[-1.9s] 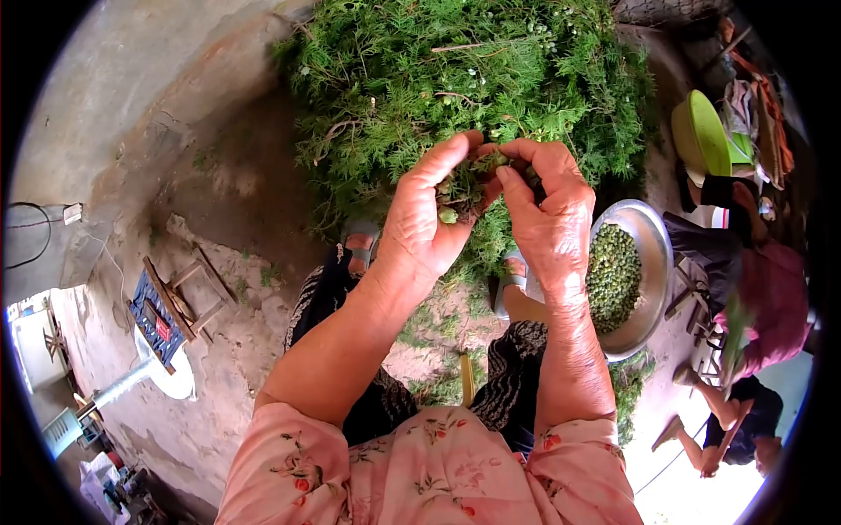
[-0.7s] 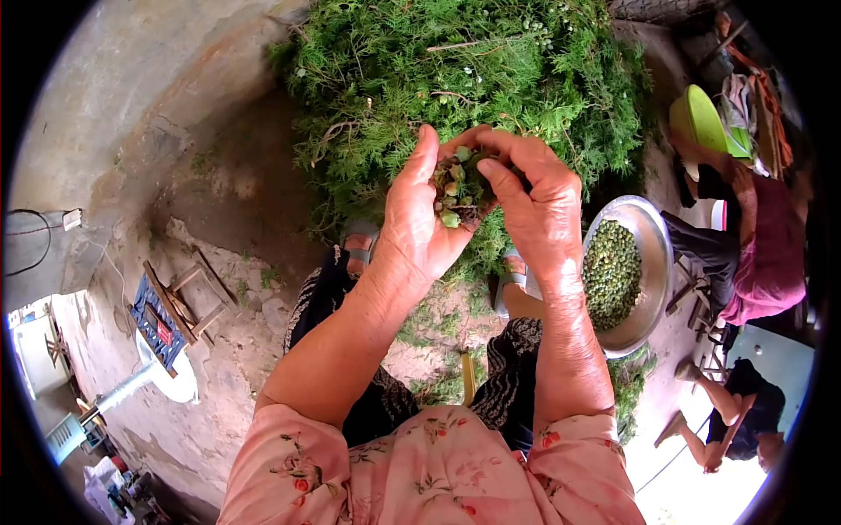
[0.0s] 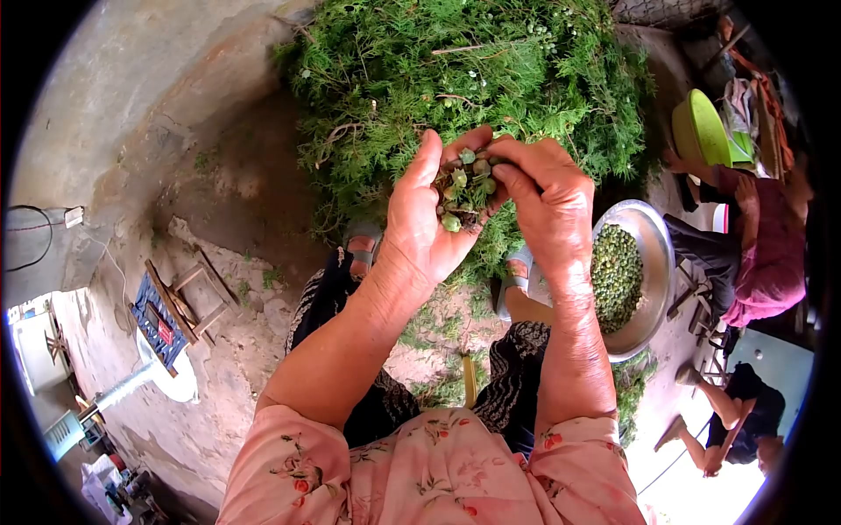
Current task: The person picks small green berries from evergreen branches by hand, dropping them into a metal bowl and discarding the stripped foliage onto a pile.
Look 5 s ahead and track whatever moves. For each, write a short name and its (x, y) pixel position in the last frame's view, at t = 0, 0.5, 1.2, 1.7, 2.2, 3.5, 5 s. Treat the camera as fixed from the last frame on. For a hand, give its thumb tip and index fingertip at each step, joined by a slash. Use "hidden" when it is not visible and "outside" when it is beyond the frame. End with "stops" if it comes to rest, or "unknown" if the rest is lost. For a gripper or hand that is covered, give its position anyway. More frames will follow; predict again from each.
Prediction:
handful of green berries and needles: (465, 189) (468, 202) (458, 188) (451, 184) (465, 196) (480, 203) (480, 191)
left hand: (425, 134)/(484, 133) (431, 140)/(487, 147) (418, 135)/(479, 129) (408, 132)/(470, 119) (428, 137)/(487, 134) (448, 150)/(505, 151) (448, 147)/(495, 142)
right hand: (506, 168)/(500, 149) (496, 168)/(490, 151) (574, 139)/(549, 134) (487, 183)/(487, 162) (501, 181)/(488, 150) (674, 221)/(670, 208) (513, 189)/(519, 163)

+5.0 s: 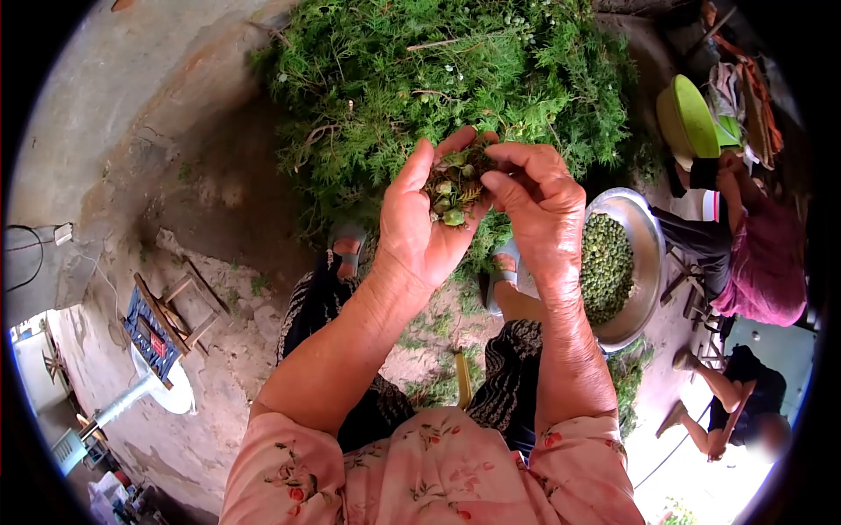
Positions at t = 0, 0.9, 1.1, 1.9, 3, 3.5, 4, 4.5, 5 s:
handful of green berries and needles: (456, 185) (450, 186) (451, 183) (449, 184) (433, 165) (435, 164) (447, 164) (439, 168) (445, 163)
left hand: (420, 142)/(469, 135) (414, 143)/(466, 131) (414, 140)/(464, 133) (409, 139)/(464, 131) (385, 131)/(445, 116) (385, 129)/(441, 115) (406, 136)/(459, 130) (397, 131)/(454, 119) (404, 134)/(460, 124)
right hand: (489, 181)/(494, 154) (484, 178)/(485, 164) (506, 164)/(503, 155) (544, 139)/(516, 130) (436, 214)/(438, 185) (516, 164)/(482, 161) (446, 208)/(439, 183) (481, 190)/(474, 177) (448, 205)/(449, 191)

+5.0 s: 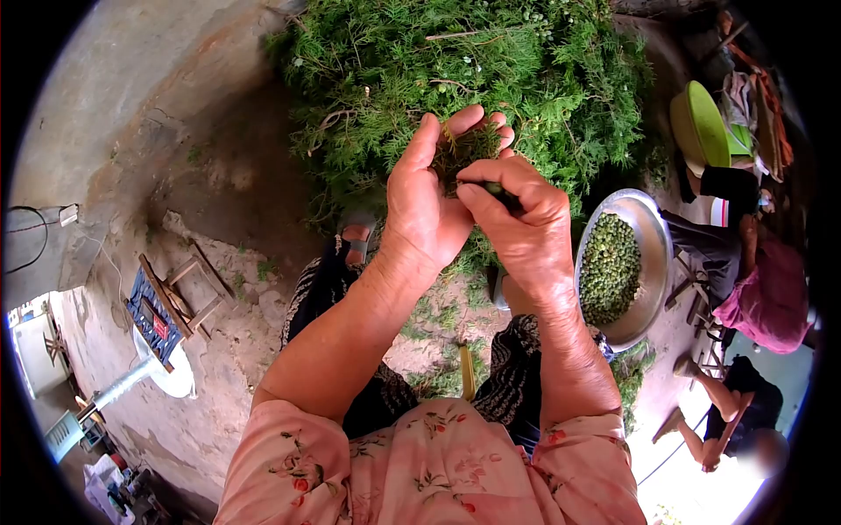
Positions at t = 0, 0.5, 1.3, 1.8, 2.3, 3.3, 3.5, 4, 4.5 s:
leafy evergreen sprig: hidden hidden hidden hidden (469, 93) (444, 122) (463, 139) (486, 150) (483, 137)
left hand: (425, 119)/(482, 113) (525, 271)/(535, 277) (520, 328)/(518, 309) (507, 236)/(505, 207) (496, 229)/(495, 209) (457, 159)/(468, 161) (459, 161)/(469, 148) (494, 182)/(501, 151) (499, 155)/(494, 135)
right hand: (468, 192)/(469, 178) (648, 209)/(646, 200) (573, 186)/(571, 179) (454, 97)/(460, 68) (519, 70)/(516, 62) (501, 209)/(494, 189) (537, 177)/(544, 153) (538, 148)/(540, 149) (526, 189)/(518, 143)

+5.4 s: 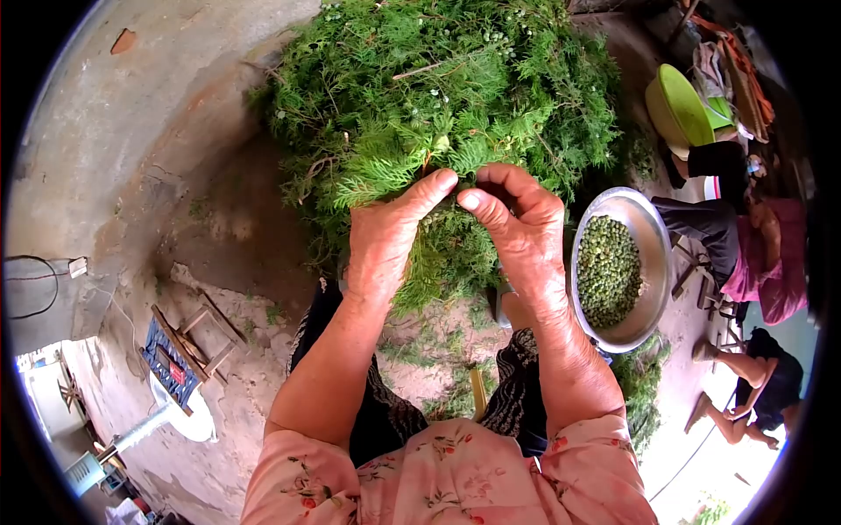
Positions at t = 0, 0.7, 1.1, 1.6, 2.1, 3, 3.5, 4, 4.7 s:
leafy evergreen sprig: (427, 177) (394, 234) (357, 487) outside outside (438, 503) (453, 493) (446, 477) (453, 478)
left hand: (448, 174)/(427, 149) (419, 235)/(413, 215) (387, 494)/(405, 457) outside outside (433, 508)/(443, 495) (464, 487)/(453, 454) (466, 483)/(473, 464) (482, 473)/(468, 455)
right hand: (464, 198)/(476, 179) (428, 266)/(453, 213) (441, 521)/(433, 491) outside outside (537, 486)/(520, 475) (474, 510)/(475, 483) (515, 472)/(501, 469) (481, 479)/(484, 465)

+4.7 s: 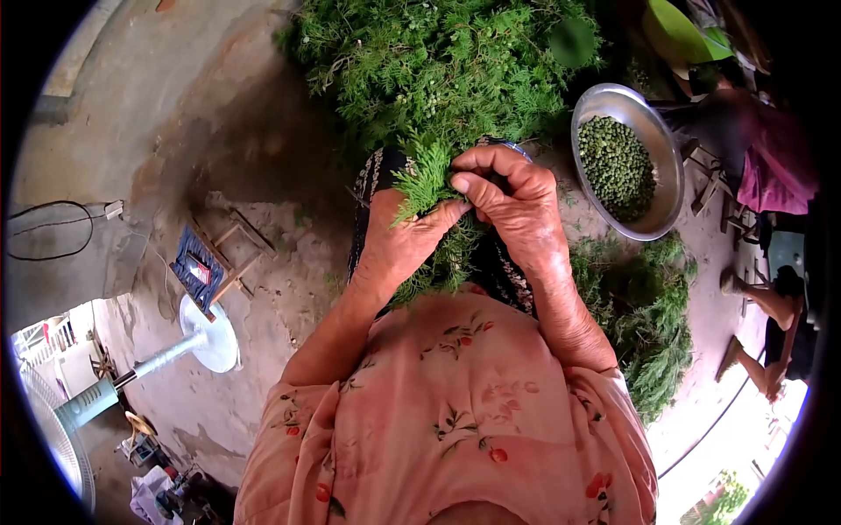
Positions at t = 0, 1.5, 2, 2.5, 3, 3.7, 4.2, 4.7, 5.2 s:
leafy evergreen sprig: (434, 203) (438, 164) (489, 159) (520, 166) (632, 272) hidden hidden hidden hidden
left hand: (466, 205)/(451, 192) (373, 122)/(431, 107) (388, 111)/(390, 94) (439, 143)/(440, 135) (301, 124)/(301, 117) (308, 50)/(311, 50) (299, 46)/(304, 46) (270, 56)/(275, 53) (331, 39)/(332, 43)
right hand: (457, 183)/(459, 169) (562, 179)/(579, 135) (493, 184)/(477, 169) (543, 172)/(527, 175) (637, 293)/(637, 290) (511, 75)/(510, 72) (420, 77)/(418, 77) (380, 79)/(384, 69) (372, 63)/(365, 48)

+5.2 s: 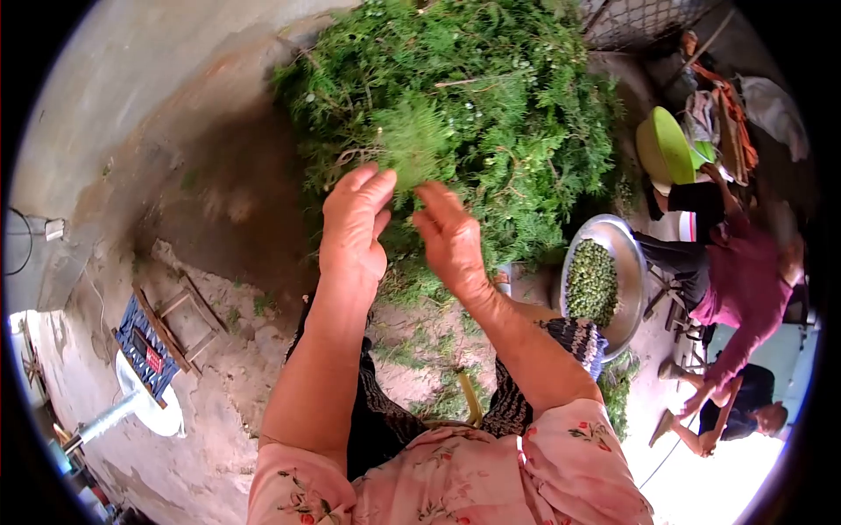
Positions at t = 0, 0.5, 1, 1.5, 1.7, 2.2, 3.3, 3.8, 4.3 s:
small evergreen sprig: (411, 151) (496, 252) hidden hidden hidden hidden hidden hidden hidden
forked evergreen branch with berries: hidden hidden hidden hidden hidden (397, 153) (465, 166) (468, 171) (498, 173)
left hand: (387, 170)/(380, 167) (428, 171)/(431, 167) (413, 164)/(417, 160) (368, 151)/(372, 148) (339, 147)/(343, 143) (318, 145)/(322, 141) (467, 172)/(455, 164) (461, 164)/(424, 133) (477, 174)/(438, 126)
right hand: (424, 214)/(421, 190) (542, 277)/(537, 255) (589, 406)/(590, 404) (518, 218)/(513, 219) (458, 178)/(450, 177) (412, 172)/(422, 163) (490, 172)/(487, 158) (543, 166)/(535, 153) (585, 163)/(587, 151)

